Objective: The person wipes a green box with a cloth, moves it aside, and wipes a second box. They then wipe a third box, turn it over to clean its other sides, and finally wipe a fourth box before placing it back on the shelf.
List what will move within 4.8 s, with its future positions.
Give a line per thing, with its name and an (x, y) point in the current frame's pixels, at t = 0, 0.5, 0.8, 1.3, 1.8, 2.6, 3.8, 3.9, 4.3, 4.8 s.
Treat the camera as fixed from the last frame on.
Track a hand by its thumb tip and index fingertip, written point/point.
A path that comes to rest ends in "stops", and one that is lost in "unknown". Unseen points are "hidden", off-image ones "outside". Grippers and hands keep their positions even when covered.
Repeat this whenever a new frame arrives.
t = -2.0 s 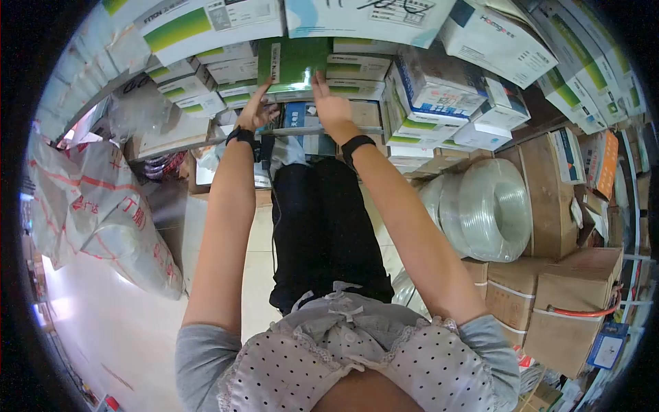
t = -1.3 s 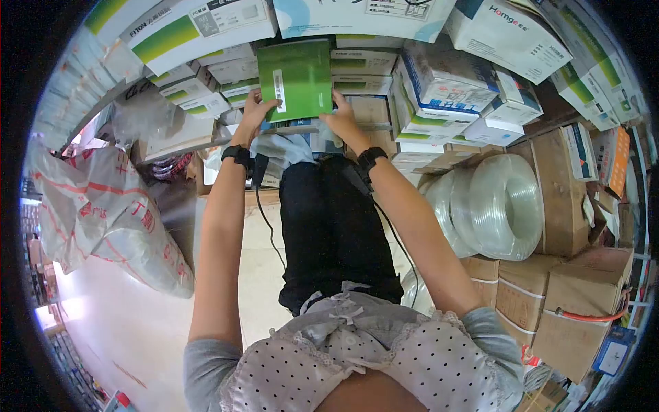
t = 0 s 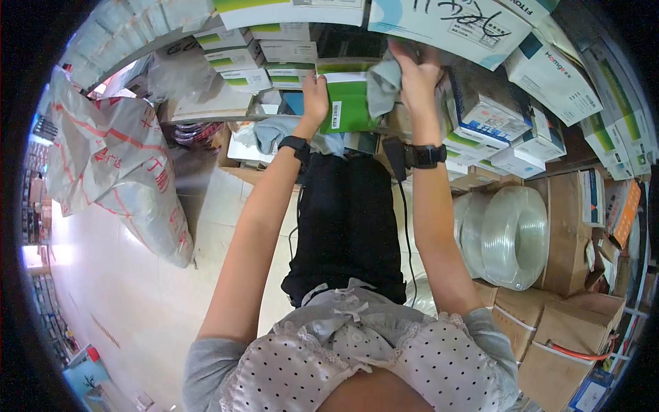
pale grey-green wiping cloth: (383, 87) (346, 95) (346, 82) (341, 83) (341, 82) (362, 75) (351, 85) (358, 84) (352, 82) (338, 84)
left hand: (320, 76)/(316, 70) (317, 95)/(313, 82) (317, 94)/(313, 81) (314, 99)/(311, 86) (315, 93)/(311, 83) stops
right hand: (389, 44)/(406, 30) (337, 96)/(351, 69) (346, 74)/(358, 54) (339, 88)/(340, 63) (332, 82)/(334, 58) (338, 80)/(340, 59) (338, 89)/(326, 67) (358, 90)/(347, 69) (322, 87)/(313, 69) (319, 91)/(301, 75)

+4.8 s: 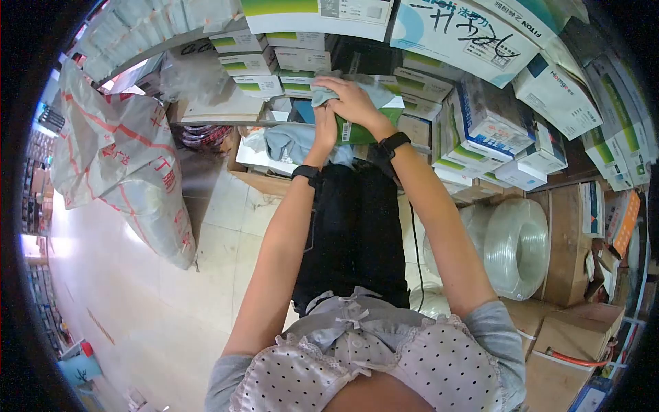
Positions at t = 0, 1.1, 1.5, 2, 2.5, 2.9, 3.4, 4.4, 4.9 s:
green and white cardboard box: (360, 122) (402, 115) (380, 110) (352, 123) (359, 128) (361, 127) (368, 133) (364, 134) (367, 123)
pale grey-green wiping cloth: (352, 95) (434, 109) (412, 116) (381, 113) (383, 128) (374, 126) (372, 119) (362, 118) (374, 135)
left hand: (332, 105)/(329, 94) (388, 105)/(382, 88) (355, 105)/(355, 90) (327, 135)/(325, 127) (354, 154)/(329, 122) (366, 146)/(347, 106) (355, 152)/(342, 107) (351, 158)/(339, 116) (340, 165)/(339, 119)
right hand: (333, 101)/(316, 84) (430, 117)/(447, 109) (398, 124)/(427, 108) (365, 126)/(382, 100) (373, 138)/(383, 116) (356, 112)/(368, 104) (357, 108)/(368, 98) (346, 107)/(356, 95) (353, 135)/(359, 114)

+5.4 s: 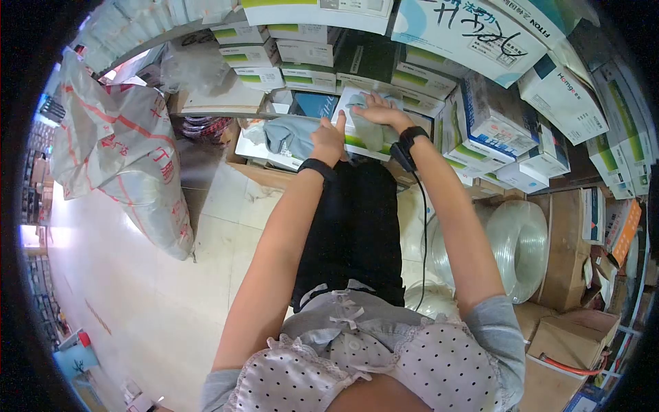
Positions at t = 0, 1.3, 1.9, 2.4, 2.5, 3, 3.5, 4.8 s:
pale grey-green wiping cloth: (372, 121) (363, 119) (366, 123) (363, 117) (365, 120) (377, 132) stops
right hand: (351, 109)/(363, 93) (342, 106)/(350, 93) (348, 112)/(349, 98) (345, 103)/(348, 87) unknown

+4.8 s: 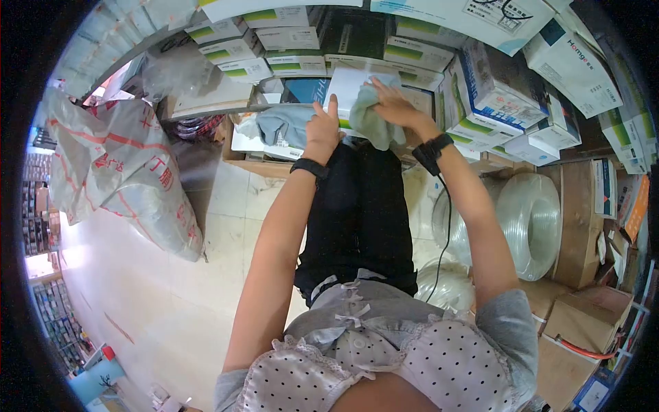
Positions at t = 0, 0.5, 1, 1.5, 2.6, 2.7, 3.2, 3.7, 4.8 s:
pale grey-green wiping cloth: (376, 114) (378, 105) (375, 109) (375, 94) (355, 89) (347, 96) (342, 98) (347, 89) (350, 95)
left hand: (342, 135)/(332, 97) (342, 136)/(332, 97) (342, 135)/(331, 96) (343, 135)/(331, 95) (343, 137)/(327, 121) (344, 134)/(327, 120) (319, 121)/(314, 124) (349, 83)/(327, 91) (356, 85)/(334, 83)
right hand: (374, 108)/(369, 83) (386, 90)/(401, 76) (378, 93)/(399, 82) (382, 88)/(396, 81) (301, 102)/(304, 73) (312, 86)/(320, 66) (381, 81)/(401, 83) (392, 90)/(396, 98) (393, 105)/(397, 104)

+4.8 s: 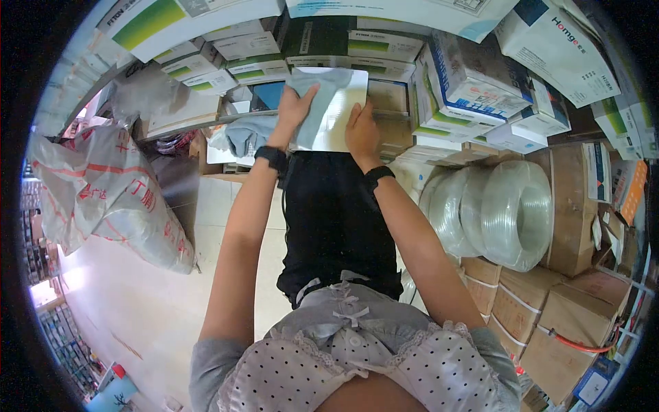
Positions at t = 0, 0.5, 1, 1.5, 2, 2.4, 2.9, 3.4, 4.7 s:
green and white cardboard box: (331, 111) (335, 105) (337, 103) (336, 106) (333, 113) (332, 117) (333, 113) (331, 116) (349, 75)
pale grey-green wiping cloth: (314, 98) (298, 86) (314, 89) (301, 92) (302, 92) (296, 92) (303, 103) (302, 106) (307, 82)
left hand: (318, 87)/(297, 87) (299, 82)/(291, 82) (324, 78)/(296, 79) (302, 84)/(291, 83) (307, 65)/(292, 76) (295, 76)/(292, 92) (314, 84)/(295, 91) (307, 86)/(287, 92) (317, 63)/(313, 56)
right hand: (357, 105)/(364, 102) (356, 100)/(365, 102) (357, 96)/(366, 97) (356, 99)/(369, 96) (355, 111)/(367, 102) (355, 115)/(367, 102) (355, 109)/(368, 98) (343, 93)/(355, 83) (352, 104)/(389, 54)

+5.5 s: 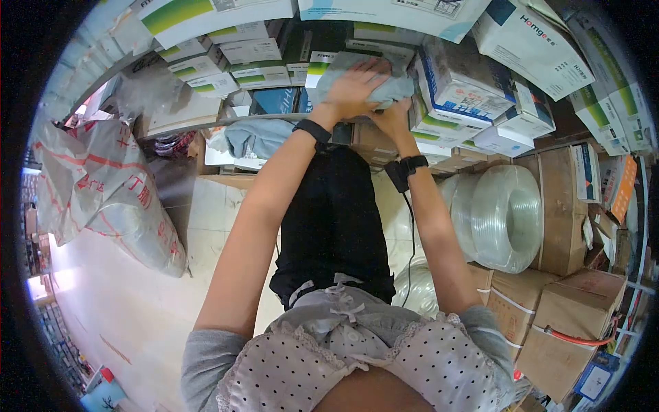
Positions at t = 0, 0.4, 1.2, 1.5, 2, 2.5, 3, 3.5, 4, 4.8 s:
green and white cardboard box: (332, 80) (354, 99) (337, 103) (337, 103) (337, 103) (337, 103) hidden hidden hidden hidden
pale grey-green wiping cloth: (366, 81) (353, 79) (354, 78) (354, 82) (351, 78) (338, 74) (341, 83) (346, 93) (344, 96) (349, 104)
left hand: (378, 104)/(386, 77) (345, 93)/(346, 61) (347, 68)/(332, 45) (352, 80)/(349, 52) (315, 94)/(308, 91) (287, 51)/(281, 46) (298, 49)/(286, 45) (306, 55)/(296, 50) (297, 56)/(288, 52) (340, 119)/(345, 68)
right hand: (368, 109)/(380, 84) (389, 86)/(390, 78) (350, 89)/(371, 66) (363, 78)/(375, 61) (388, 65)/(399, 61) (382, 63)/(394, 55) (372, 71)/(389, 66) (375, 67)/(387, 65) (398, 67)/(404, 66) (356, 123)/(364, 70)

